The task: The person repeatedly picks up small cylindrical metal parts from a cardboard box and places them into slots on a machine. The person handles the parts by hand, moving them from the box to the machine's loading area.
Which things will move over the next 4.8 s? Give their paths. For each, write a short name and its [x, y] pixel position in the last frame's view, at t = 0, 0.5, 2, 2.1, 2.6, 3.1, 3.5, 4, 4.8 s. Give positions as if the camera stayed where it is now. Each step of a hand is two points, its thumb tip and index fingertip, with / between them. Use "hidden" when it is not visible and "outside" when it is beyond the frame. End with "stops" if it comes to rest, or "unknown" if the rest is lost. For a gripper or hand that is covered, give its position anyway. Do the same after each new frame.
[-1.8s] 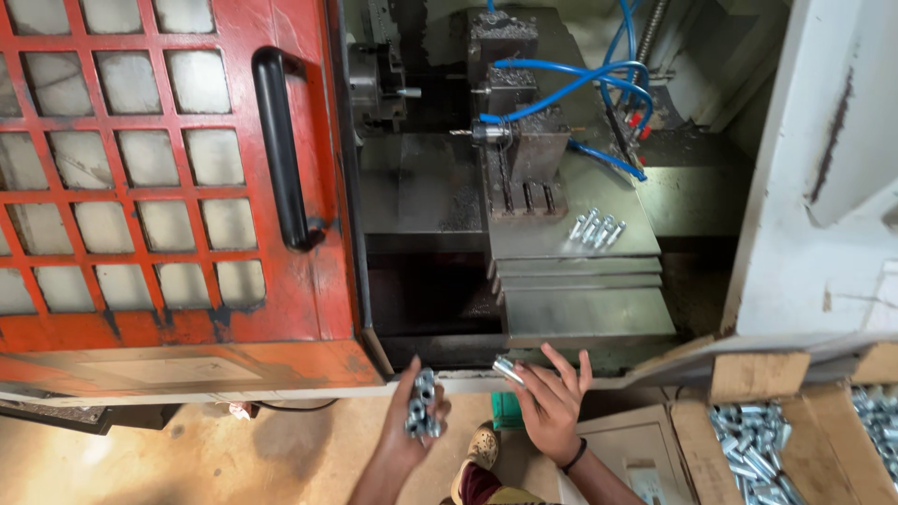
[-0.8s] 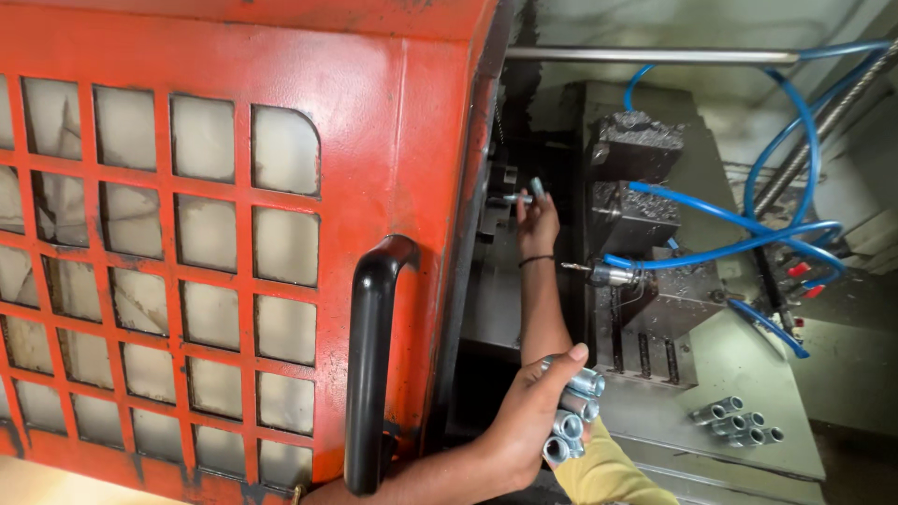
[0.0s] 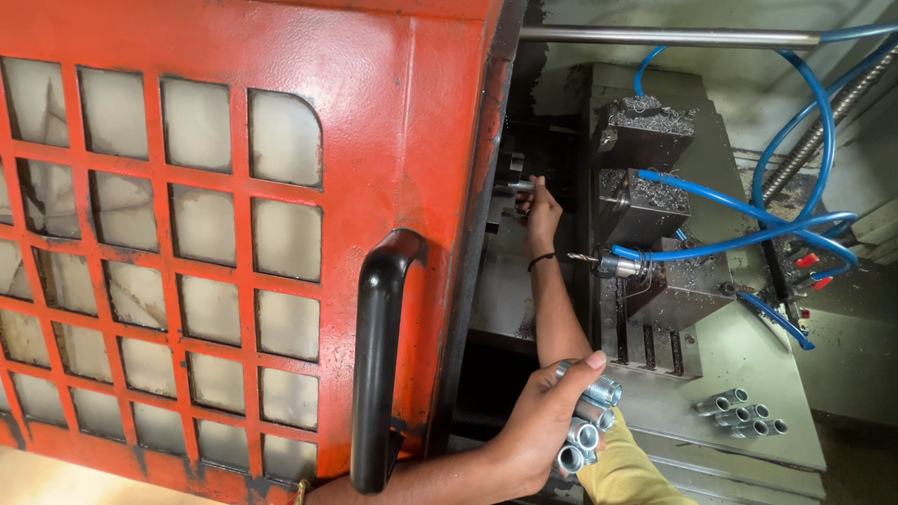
bunch of metal sleeves: [586, 421] [587, 427] outside outside outside outside outside outside outside
silver metal sleeve: [521, 209] hidden outside outside hidden hidden hidden hidden hidden
silver metal sleeve: [519, 187] [519, 189] [539, 176] stops
left hand: [596, 359]/[604, 398] [596, 364]/[607, 400] outside outside outside outside outside outside outside
right hand: [535, 180]/[524, 183] [528, 187]/[531, 173] outside outside outside outside outside outside outside

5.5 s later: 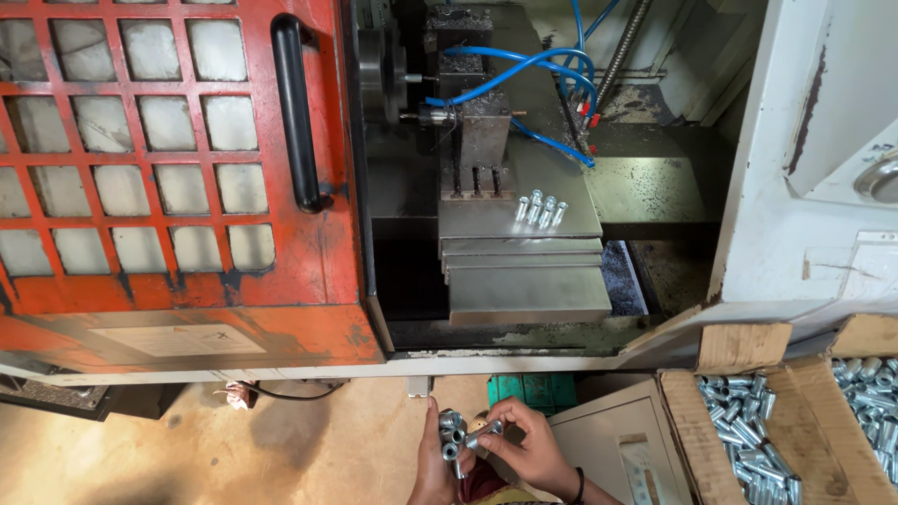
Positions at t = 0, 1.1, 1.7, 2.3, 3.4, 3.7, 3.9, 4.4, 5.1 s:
bunch of metal sleeves: [452, 435] [478, 174] [467, 181] [467, 185] [473, 196] [464, 173] [476, 156] [524, 255] [528, 404]
silver metal sleeve: [413, 79] [413, 79] [407, 94] [405, 107] [404, 107] [421, 132] [436, 153] hidden hidden
silver metal sleeve: [484, 433] [433, 170] [411, 78] [402, 87] [400, 88] [402, 81] [414, 78] stops
left hand: [428, 401]/[454, 432] [480, 183]/[469, 170] [468, 191]/[453, 181] [469, 194]/[456, 184] [474, 203]/[464, 191] [466, 181]/[455, 172] [470, 166]/[461, 158] [522, 275]/[508, 251] [544, 406]/[532, 397]
right hand: [482, 439]/[490, 423] [441, 178]/[439, 172] [425, 87]/[420, 86] [412, 90]/[413, 83] [407, 90]/[408, 84] [413, 93]/[417, 84] [447, 142]/[445, 135] outside [772, 362]/[760, 345]

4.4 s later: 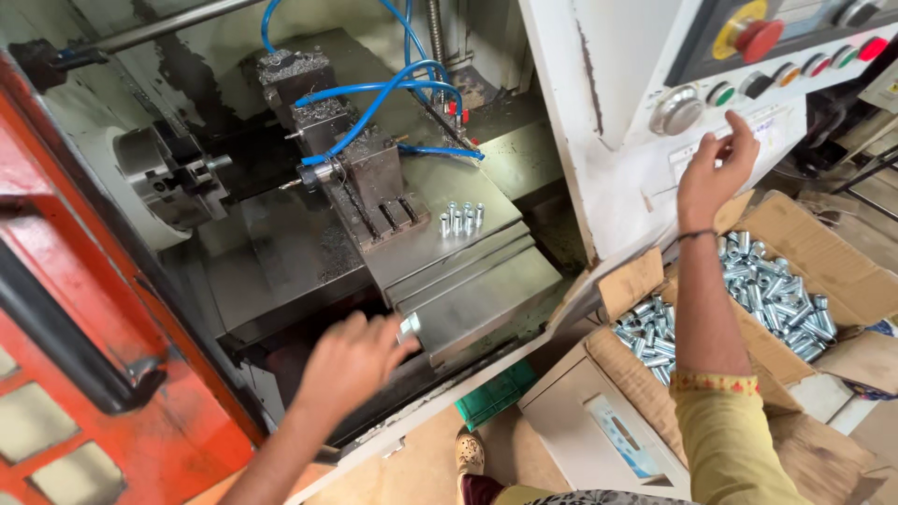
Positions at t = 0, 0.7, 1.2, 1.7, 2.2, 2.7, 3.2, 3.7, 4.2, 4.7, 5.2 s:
bunch of metal sleeves: [408, 325] [478, 464] outside outside outside outside outside outside [321, 365] hidden hidden
silver metal sleeve: hidden hidden outside outside outside outside outside outside [402, 343] [277, 229] [228, 142]
left hand: [414, 347]/[390, 328] [494, 459]/[480, 452] outside outside outside outside [466, 503]/outside [437, 504]/[458, 491] [332, 354]/[336, 348] [284, 250]/[275, 254] [278, 268]/[273, 263]
right hand: [709, 135]/[727, 109] [659, 305]/[645, 294] outside outside outside outside outside [496, 486]/[475, 486] [415, 344]/[405, 325] [292, 238]/[286, 228] [246, 148]/[244, 146]

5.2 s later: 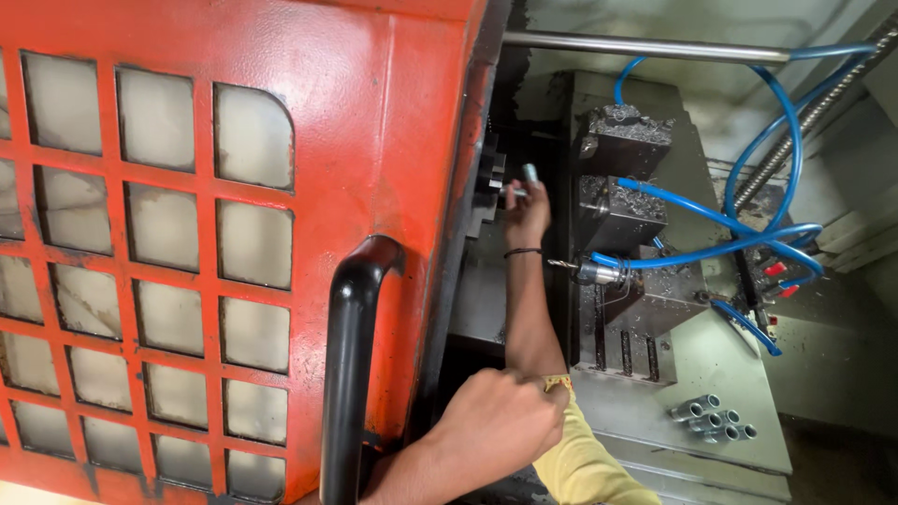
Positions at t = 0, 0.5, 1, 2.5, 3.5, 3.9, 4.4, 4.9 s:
silver metal sleeve: [515, 191] [505, 217] [497, 216] outside hidden hidden hidden hidden
silver metal sleeve: [530, 175] [505, 195] [496, 195] [516, 188] stops
left hand: [546, 420]/[540, 403] [540, 415]/[532, 404] [546, 417]/[535, 406] outside outside outside outside outside
right hand: [535, 182]/[532, 177] [514, 195]/[514, 185] [511, 189]/[503, 186] outside outside outside outside outside

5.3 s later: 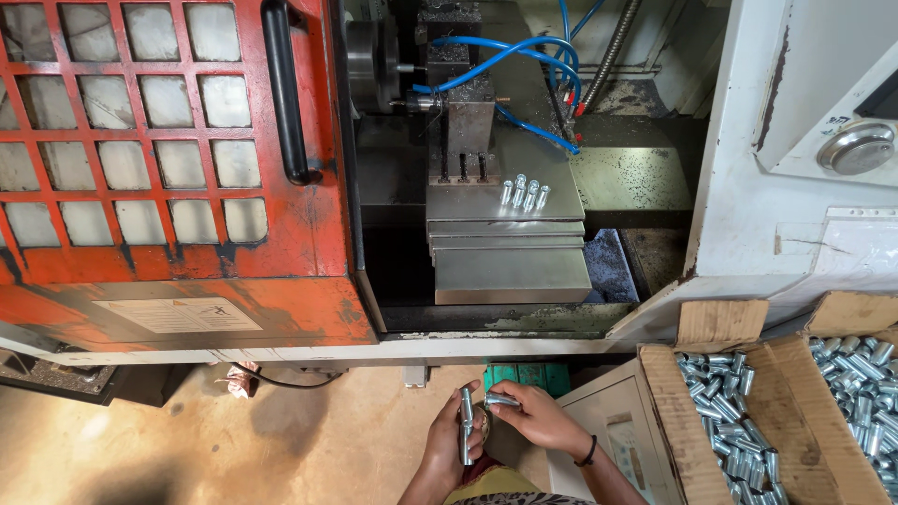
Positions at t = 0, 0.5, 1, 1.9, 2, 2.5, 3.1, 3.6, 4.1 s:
bunch of metal sleeves: [466, 424] [476, 396] [472, 376] hidden hidden hidden hidden hidden hidden
silver metal sleeve: [406, 67] [406, 67] [406, 67] [406, 67] [406, 67] [403, 82] [396, 91] stops
silver metal sleeve: [502, 400] [500, 392] [503, 341] [424, 141] [419, 128] [415, 62] [389, 74] stops
left hand: [456, 393]/[478, 384] [480, 401]/[473, 376] [468, 381]/[476, 363] [434, 140]/[430, 136] [431, 151]/[424, 142] [414, 159]/[420, 149] [422, 160]/[424, 150] stops
right hand: [491, 406]/[490, 397] [491, 401]/[489, 395] [505, 362]/[496, 341] [430, 166]/[431, 160] [423, 150]/[423, 146] [426, 76]/[424, 74] [407, 81]/[402, 79] stops

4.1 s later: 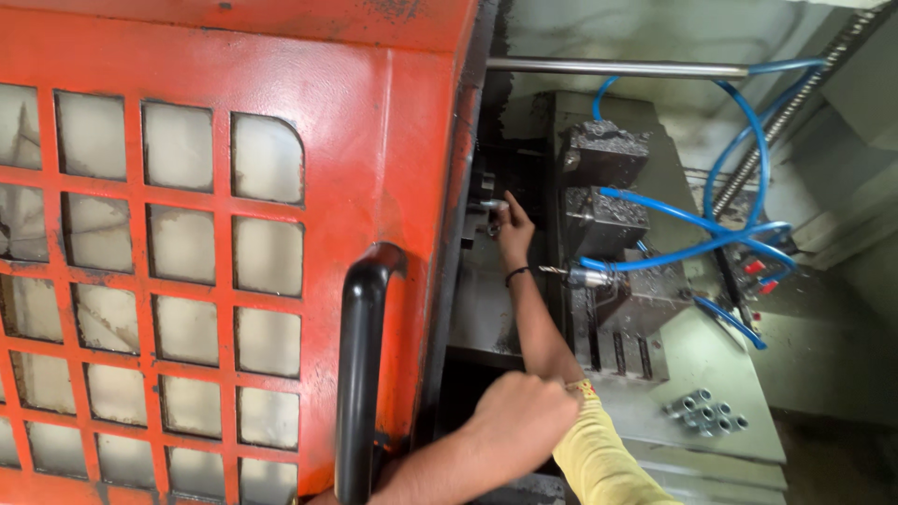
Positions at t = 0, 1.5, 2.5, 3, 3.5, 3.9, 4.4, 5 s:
silver metal sleeve: [492, 205] [517, 206] stops
left hand: [551, 420]/[556, 410] outside outside outside outside outside outside [611, 473]/[592, 457]
right hand: [498, 204]/[504, 192] outside outside outside outside outside outside outside

